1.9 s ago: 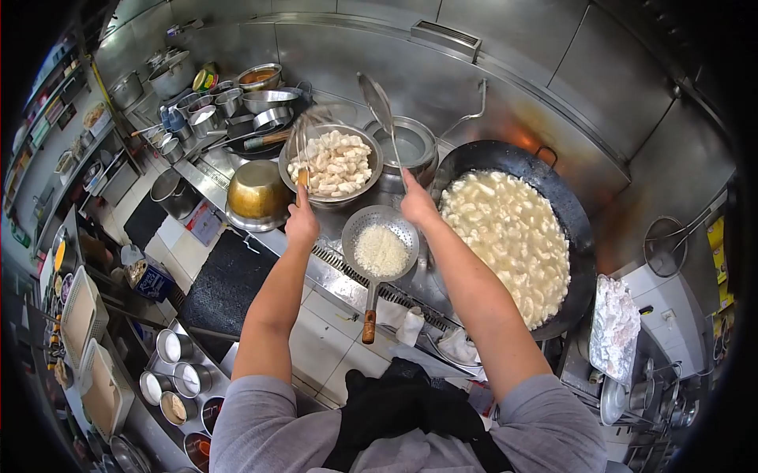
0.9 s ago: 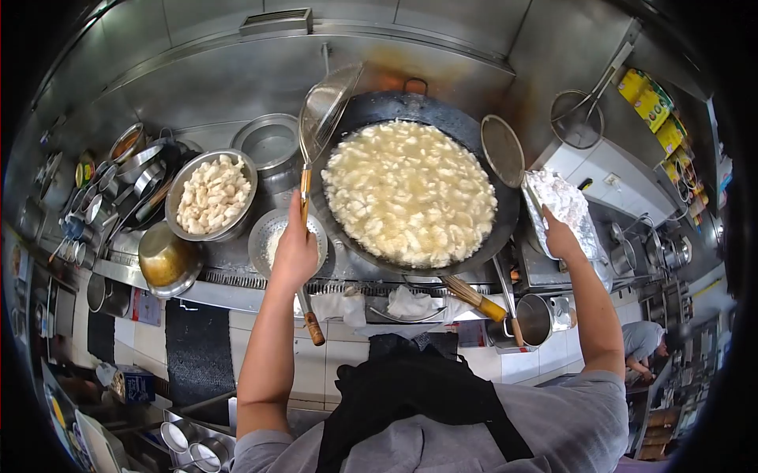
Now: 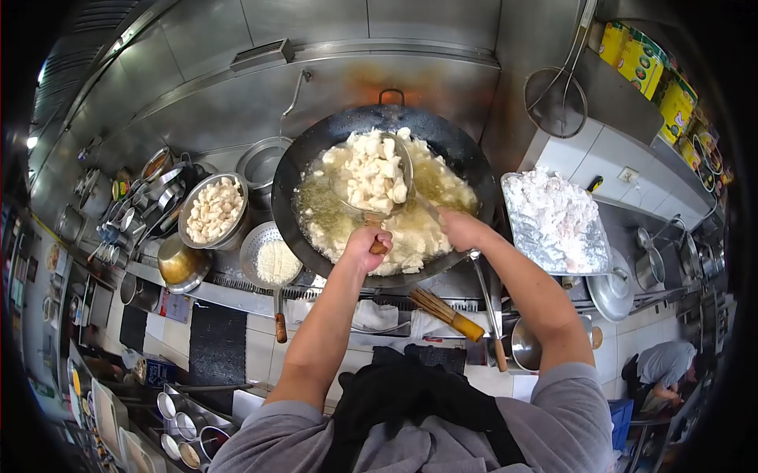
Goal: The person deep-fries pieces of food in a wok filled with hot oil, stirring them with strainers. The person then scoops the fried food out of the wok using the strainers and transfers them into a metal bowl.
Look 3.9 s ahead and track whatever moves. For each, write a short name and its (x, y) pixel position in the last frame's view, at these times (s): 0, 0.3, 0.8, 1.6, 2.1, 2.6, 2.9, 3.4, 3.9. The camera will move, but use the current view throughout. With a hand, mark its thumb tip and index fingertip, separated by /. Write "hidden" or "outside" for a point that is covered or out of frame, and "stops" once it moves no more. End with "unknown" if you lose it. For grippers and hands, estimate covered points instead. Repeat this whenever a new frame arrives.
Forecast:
wire spider strainer with wooden handle: (374, 177) (368, 172) (359, 177) (192, 189) (194, 214) (186, 211) (171, 193) (221, 241) (213, 243)
fine mesh skimmer with metal handle: (400, 171) (374, 133) (365, 106) (184, 161) (190, 191) (189, 169) (200, 173) (202, 144) (196, 166)
left hand: (382, 233)/(379, 228) (384, 223)/(383, 219) (370, 240)/(366, 224) (204, 256)/(199, 236) (213, 268)/(199, 249) (198, 263)/(182, 243) (176, 254)/(163, 233) (222, 311)/(215, 295) (188, 280)/(194, 273)
right hand: (444, 228)/(437, 206) (456, 207)/(436, 181) (475, 212)/(449, 176) (264, 207)/(247, 185) (229, 241)/(221, 220) (243, 215)/(231, 195) (251, 206)/(241, 189) (266, 188)/(259, 169) (238, 214)/(235, 195)

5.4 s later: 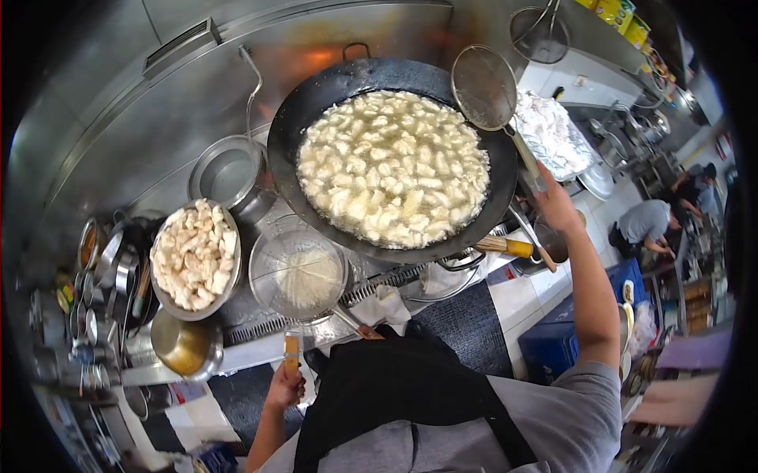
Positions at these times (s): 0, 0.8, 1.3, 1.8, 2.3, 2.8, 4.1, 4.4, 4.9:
wire spider strainer with wooden handle: (298, 272) (319, 109) (350, 130) (507, 170) (444, 140) (452, 111) (440, 122) (377, 119) (111, 275)
fine mesh skimmer with metal handle: (484, 90) (385, 123) (500, 107) (493, 142) (457, 125) (437, 77) (437, 87) (371, 89) (105, 250)
left hand: (302, 375)/(298, 368) (289, 219)/(274, 170) (303, 226)/(291, 184) (457, 257)/(445, 251) (463, 190)/(458, 189) (486, 174)/(475, 170) (474, 187)/(458, 173) (416, 189)/(407, 178) (142, 326)/(143, 312)
right hand: (539, 197)/(541, 165) (483, 133)/(460, 123) (570, 177)/(551, 147) (543, 205)/(525, 191) (533, 156)/(505, 136) (530, 137)/(505, 115) (544, 150)/(516, 124) (522, 136)/(482, 112) (208, 218)/(165, 218)

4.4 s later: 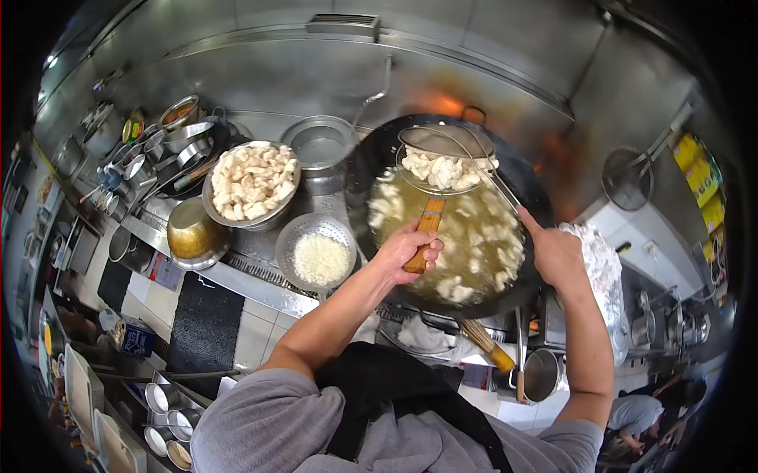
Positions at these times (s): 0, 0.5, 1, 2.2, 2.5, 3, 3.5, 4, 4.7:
wire spider strainer with wooden handle: (442, 168) (181, 137) (143, 114) (164, 130) (158, 107) (156, 95) (190, 60) (415, 102) (426, 167)
fine mesh skimmer with metal handle: (449, 142) (199, 120) (150, 98) (184, 82) (327, 31) (366, 84) (344, 45) (516, 160) (473, 181)
metal swivel faucet spout: (373, 97) (373, 97) (373, 97) (373, 97) (373, 97) (373, 97) (333, 62) (354, 60) (354, 60)
left hand: (435, 233)/(435, 223) (185, 181)/(193, 175) (146, 148)/(146, 143) (157, 178)/(155, 157) (152, 175)/(146, 148) (146, 178)/(141, 146) (192, 172)/(176, 141) (361, 202)/(353, 160) (360, 199)/(379, 178)
right hand: (546, 244)/(524, 207) (283, 150)/(257, 131) (185, 129)/(178, 112) (210, 137)/(209, 118) (319, 149)/(334, 115) (384, 195)/(398, 169) (367, 131)/(372, 108) (555, 242)/(546, 214) (537, 235)/(523, 217)

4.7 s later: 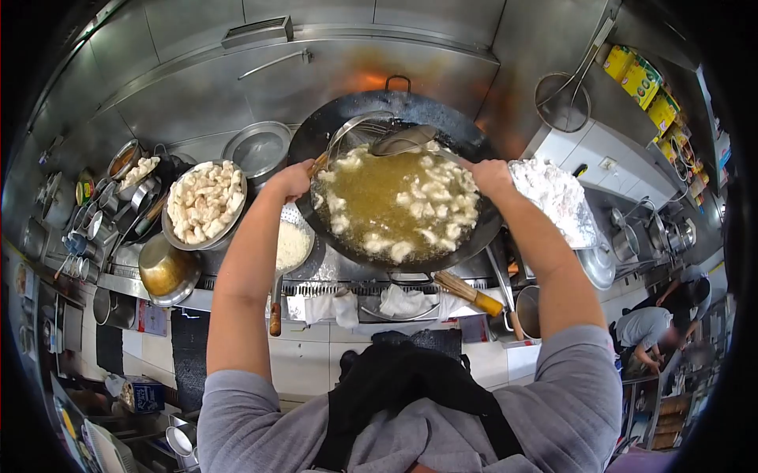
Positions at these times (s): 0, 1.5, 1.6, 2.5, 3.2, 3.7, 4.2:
wire spider strainer with wooden handle: (355, 140) (367, 169) (365, 180) (425, 192) (416, 166) (419, 152) (416, 156)
fine mesh skimmer with metal handle: (405, 141) (494, 148) (493, 158) (438, 174) (503, 170) (476, 224) (468, 191)
left hand: (302, 185)/(315, 162) (316, 252)/(311, 212) (322, 263)/(317, 228) (421, 243)/(417, 242) (423, 234)/(416, 227) (425, 239)/(414, 233) (427, 246)/(414, 243)
right hand: (480, 173)/(463, 161) (553, 196)/(539, 176) (555, 205)/(541, 186) (500, 263)/(489, 233) (543, 242)/(538, 221) (538, 267)/(525, 263) (511, 233)/(509, 232)

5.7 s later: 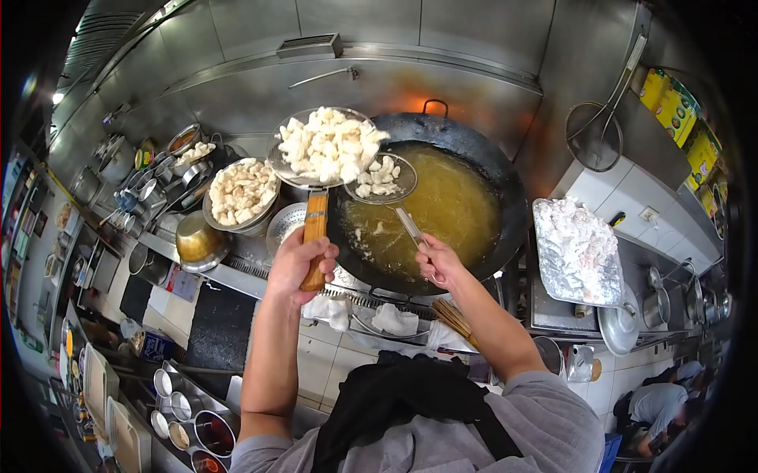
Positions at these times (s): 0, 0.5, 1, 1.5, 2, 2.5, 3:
wire spider strainer with wooden handle: (324, 151) (357, 180) (405, 179) (341, 153) (228, 184) (208, 211) (196, 206)
fine mesh skimmer with metal handle: (381, 180) (411, 128) (478, 147) (471, 200) (387, 196) (337, 192) (280, 168)
left hand: (327, 242)/(323, 234) (361, 259)/(357, 248) (404, 246)/(401, 239) (349, 228)/(346, 218) (254, 242)/(250, 236) (224, 272)/(223, 267) (206, 269)/(206, 264)
right hand: (421, 244)/(415, 235) (483, 228)/(475, 207) (519, 239)/(517, 221) (519, 277)/(515, 256) (446, 255)/(440, 240) (387, 261)/(386, 245) (325, 272)/(329, 245)

